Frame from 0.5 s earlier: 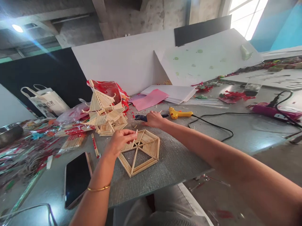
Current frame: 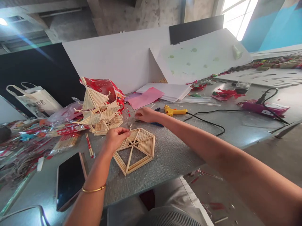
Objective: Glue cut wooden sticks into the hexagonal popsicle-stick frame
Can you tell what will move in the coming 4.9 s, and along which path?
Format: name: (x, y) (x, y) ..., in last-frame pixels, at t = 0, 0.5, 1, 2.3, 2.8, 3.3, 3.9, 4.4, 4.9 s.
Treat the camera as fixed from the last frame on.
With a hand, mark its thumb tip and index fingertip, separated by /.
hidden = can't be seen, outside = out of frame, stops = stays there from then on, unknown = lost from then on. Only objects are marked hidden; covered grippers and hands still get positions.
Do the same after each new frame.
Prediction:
left hand: (132, 134)/(131, 133) (131, 133)/(130, 133) (141, 153)/(141, 154) (141, 157)/(143, 157) (140, 157)/(144, 160) (140, 156)/(142, 159) (141, 156)/(143, 159) (141, 157)/(143, 159) (138, 158)/(143, 161)
right hand: (136, 119)/(138, 119) (132, 126)/(134, 128) (137, 118)/(141, 119) (137, 123)/(140, 124) (137, 125)/(139, 126) (137, 126)/(139, 127) (137, 127)/(140, 128) stops

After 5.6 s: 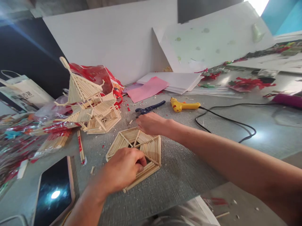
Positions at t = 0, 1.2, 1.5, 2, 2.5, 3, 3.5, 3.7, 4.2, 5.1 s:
blue-handled cutting pliers: (148, 110) (148, 112) (147, 112) (143, 104) (131, 109) (134, 122) (134, 122) (134, 122) (134, 124) (134, 124)
short wooden stick: hidden (124, 130) (122, 130) (107, 119) (122, 123) (116, 120) (117, 121) stops
left hand: (138, 167)/(145, 170) (125, 130)/(124, 125) (123, 129)/(120, 127) (105, 125)/(98, 125) (123, 128)/(122, 124) (115, 123)/(114, 121) (119, 124)/(117, 123) stops
right hand: (139, 127)/(141, 127) (149, 119)/(152, 110) (148, 119)/(153, 109) (138, 111)/(140, 111) (119, 120)/(127, 116) (141, 129)/(142, 125) (143, 132)/(145, 128) stops

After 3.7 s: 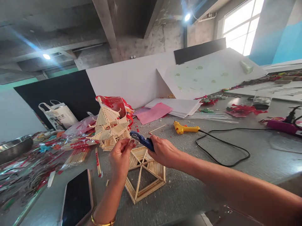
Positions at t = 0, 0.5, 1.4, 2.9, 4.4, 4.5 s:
blue-handled cutting pliers: (143, 141) (142, 142) (143, 143) (138, 140) (148, 130) (148, 130)
short wooden stick: (131, 139) (131, 140) (131, 140) (125, 139) (132, 139) (133, 139)
right hand: (150, 150)/(151, 146) (150, 150)/(151, 147) (150, 151)/(151, 147) (144, 146)/(147, 146) (135, 129)/(136, 137) (133, 131)/(136, 139)

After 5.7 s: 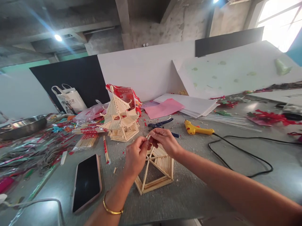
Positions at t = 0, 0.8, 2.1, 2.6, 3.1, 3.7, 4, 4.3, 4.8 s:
left hand: (148, 142)/(149, 145) (149, 143)/(149, 146) (157, 159)/(158, 161) (157, 179)/(158, 177) (157, 179)/(158, 181) (156, 178)/(160, 181) stops
right hand: (149, 133)/(151, 141) (151, 138)/(149, 142) (164, 127)/(167, 132) (160, 132)/(163, 134) (160, 134)/(162, 136) (159, 135)/(161, 138) (158, 137)/(161, 139) stops

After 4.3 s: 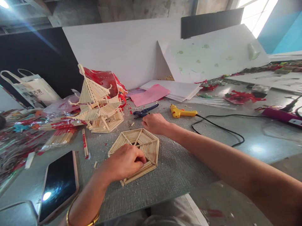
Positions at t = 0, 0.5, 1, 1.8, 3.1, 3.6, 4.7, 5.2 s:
short wooden stick: hidden hidden hidden hidden (133, 134) (126, 138) (127, 132) (127, 133)
left hand: (140, 165)/(146, 168) (139, 164)/(144, 167) (140, 163)/(144, 168) (138, 164)/(144, 168) (134, 136)/(133, 135) (122, 126)/(120, 127) stops
right hand: (143, 123)/(146, 124) (143, 124)/(146, 126) (142, 126)/(145, 127) (142, 127)/(145, 128) (136, 134)/(135, 138) (130, 139)/(134, 143) (133, 139)/(136, 141) (130, 137)/(135, 142)

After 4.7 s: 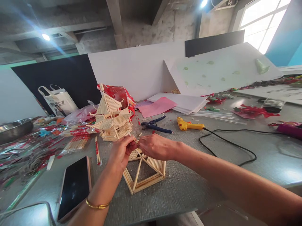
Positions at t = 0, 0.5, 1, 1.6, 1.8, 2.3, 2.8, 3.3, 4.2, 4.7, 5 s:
left hand: (134, 137)/(132, 138) (133, 137)/(132, 138) (131, 135)/(130, 135) (135, 136)/(133, 137) (134, 135)/(131, 136) (133, 135)/(130, 134) (134, 135)/(132, 134) (137, 138)/(137, 136) (146, 171)/(151, 173) (146, 174)/(152, 180) (146, 174)/(153, 179)
right hand: (141, 148)/(144, 151) (139, 146)/(143, 152) (144, 136)/(140, 138) (143, 147)/(146, 151) (144, 140)/(147, 145) (144, 140)/(139, 141) (143, 143)/(143, 149) (148, 131)/(149, 136) (152, 132)/(153, 134) (152, 134)/(152, 136) (152, 134)/(152, 137)

